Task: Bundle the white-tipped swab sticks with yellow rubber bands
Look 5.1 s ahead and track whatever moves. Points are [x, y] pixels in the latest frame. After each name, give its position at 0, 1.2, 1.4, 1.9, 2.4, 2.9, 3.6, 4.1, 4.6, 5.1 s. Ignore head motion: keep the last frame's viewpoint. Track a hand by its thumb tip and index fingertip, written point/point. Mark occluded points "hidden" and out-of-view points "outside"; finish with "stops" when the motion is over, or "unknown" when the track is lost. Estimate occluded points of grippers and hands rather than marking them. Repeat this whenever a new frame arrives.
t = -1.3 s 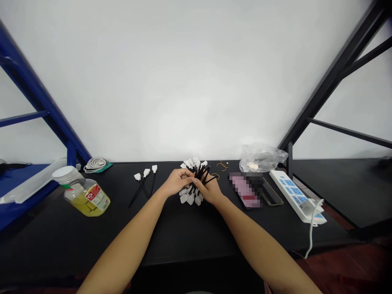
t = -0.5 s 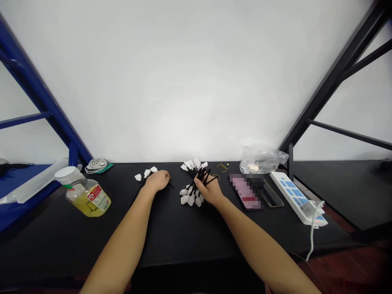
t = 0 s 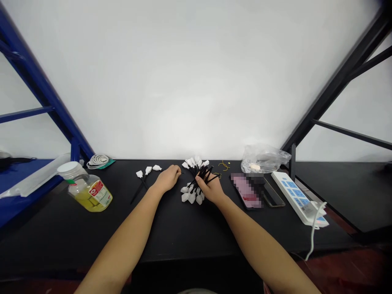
single white-tipped swab stick: [143, 181] [146, 188] [148, 177] [188, 176] hidden hidden hidden hidden hidden hidden
single white-tipped swab stick: [141, 185] [141, 185] [141, 185] [141, 185] [143, 180] [168, 174] [185, 181] [181, 177] [182, 181] [176, 181]
left hand: [180, 172]/[181, 174] [145, 182]/[152, 182] [148, 177]/[154, 179] [194, 177]/[194, 174] [150, 175]/[144, 172] [169, 171]/[173, 172] [192, 184]/[191, 181] [185, 179]/[184, 177] [188, 184]/[190, 183] [186, 185]/[187, 174]

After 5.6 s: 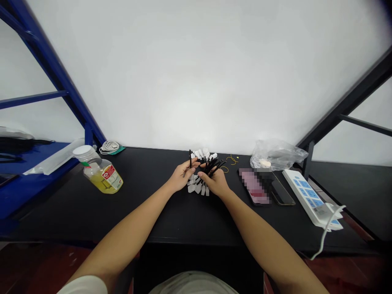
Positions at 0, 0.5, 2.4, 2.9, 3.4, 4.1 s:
bundle of white-tipped swab sticks: [203, 178] [202, 178] [199, 178] [199, 180] [199, 181] [195, 177]
left hand: [195, 168]/[198, 158] [198, 170]/[201, 165] [207, 182]/[209, 178] unknown
right hand: [199, 172]/[199, 167] [198, 173]/[198, 168] [202, 169]/[200, 151] [193, 160]/[188, 157] [191, 166]/[185, 160] [223, 172]/[225, 169]

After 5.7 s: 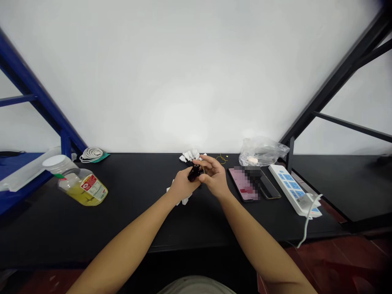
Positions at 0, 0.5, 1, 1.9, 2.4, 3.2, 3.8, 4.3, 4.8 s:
yellow rubber band: [203, 169] [198, 173] [195, 174] [193, 175] [194, 174] [200, 172] [197, 172] [196, 173] [192, 173]
left hand: [200, 179]/[201, 175] [200, 181]/[202, 176] [199, 181]/[202, 177] [198, 181]/[197, 171] [199, 178]/[199, 170] [197, 170]/[194, 178] [200, 177]/[202, 173] unknown
right hand: [197, 176]/[200, 157] [191, 182]/[195, 163] [190, 180]/[194, 166] [189, 185]/[194, 158] [190, 179]/[191, 174] [205, 163]/[207, 157] [189, 185]/[196, 155] [190, 181]/[200, 152] [197, 173]/[199, 154]

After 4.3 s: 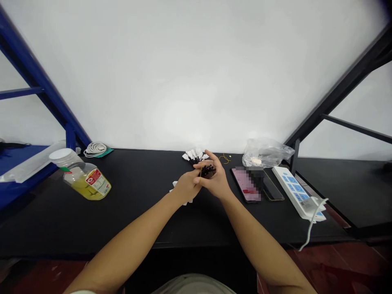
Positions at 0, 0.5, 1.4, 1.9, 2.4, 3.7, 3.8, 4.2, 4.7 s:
bundle of white-tipped swab sticks: [195, 180] [188, 175] [194, 175] [193, 178] [195, 177] [196, 176] [196, 175] [194, 176] [197, 181]
right hand: [194, 180]/[204, 151] [201, 171]/[203, 153] [208, 163]/[203, 162] [202, 166]/[199, 166] [207, 168]/[208, 163] [197, 173]/[203, 153] [198, 172]/[205, 152] [202, 172]/[201, 154] [213, 164]/[209, 157]

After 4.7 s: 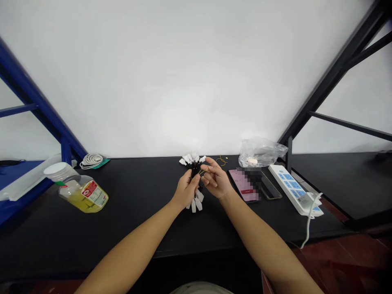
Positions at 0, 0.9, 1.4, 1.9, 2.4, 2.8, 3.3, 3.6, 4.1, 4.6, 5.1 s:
bundle of white-tipped swab sticks: [194, 185] [195, 184] [192, 187] [176, 172] [159, 159] [176, 164] [171, 169] [166, 165] stops
bundle of white-tipped swab sticks: [193, 162] [193, 162] [193, 162] [193, 162] [193, 162] [197, 166] [195, 166] [195, 167] [192, 167] [189, 170] [184, 171]
yellow rubber band: [201, 172] [202, 169] [199, 177] [189, 175] [181, 173] [176, 172] [171, 172] [169, 172] [164, 172] stops
left hand: [198, 173]/[197, 179] [202, 179]/[200, 184] [203, 182]/[204, 183] [180, 163]/[181, 160] [163, 159]/[167, 154] [171, 173]/[181, 174] [177, 174]/[178, 173] [177, 171]/[174, 166] [187, 179]/[194, 170] [189, 178]/[194, 174] [185, 179]/[191, 173]
right hand: [208, 167]/[205, 160] [208, 164]/[208, 155] [199, 176]/[198, 167] [212, 160]/[212, 159] [201, 171]/[200, 169] [199, 176]/[198, 175] [197, 178]/[196, 176] [194, 181]/[197, 176] [195, 183]/[198, 182] [190, 183]/[193, 178] [189, 186]/[196, 185]

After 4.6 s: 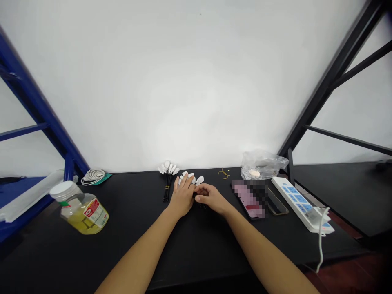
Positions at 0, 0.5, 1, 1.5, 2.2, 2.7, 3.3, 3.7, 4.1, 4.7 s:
bundle of white-tipped swab sticks: [194, 187] [188, 187] [187, 186] [188, 186] [188, 185] [191, 188] [190, 185] [183, 183] [191, 192] [193, 196]
yellow rubber band: [195, 192] hidden hidden hidden [191, 198] [193, 201] [198, 201] [208, 186] stops
left hand: [192, 193]/[196, 189] [188, 195]/[193, 188] [189, 196]/[194, 193] [187, 198]/[193, 193] [185, 196]/[193, 192] [185, 194]/[192, 191] [187, 191]/[192, 190] [174, 174]/[177, 180] [187, 178]/[185, 180] [188, 179]/[188, 188]
right hand: [194, 199]/[196, 193] [192, 202]/[199, 201] [192, 202]/[201, 202] [191, 204]/[196, 201] [192, 202]/[192, 199] [195, 203]/[196, 204] [199, 198]/[194, 198] [209, 186]/[205, 185] stops

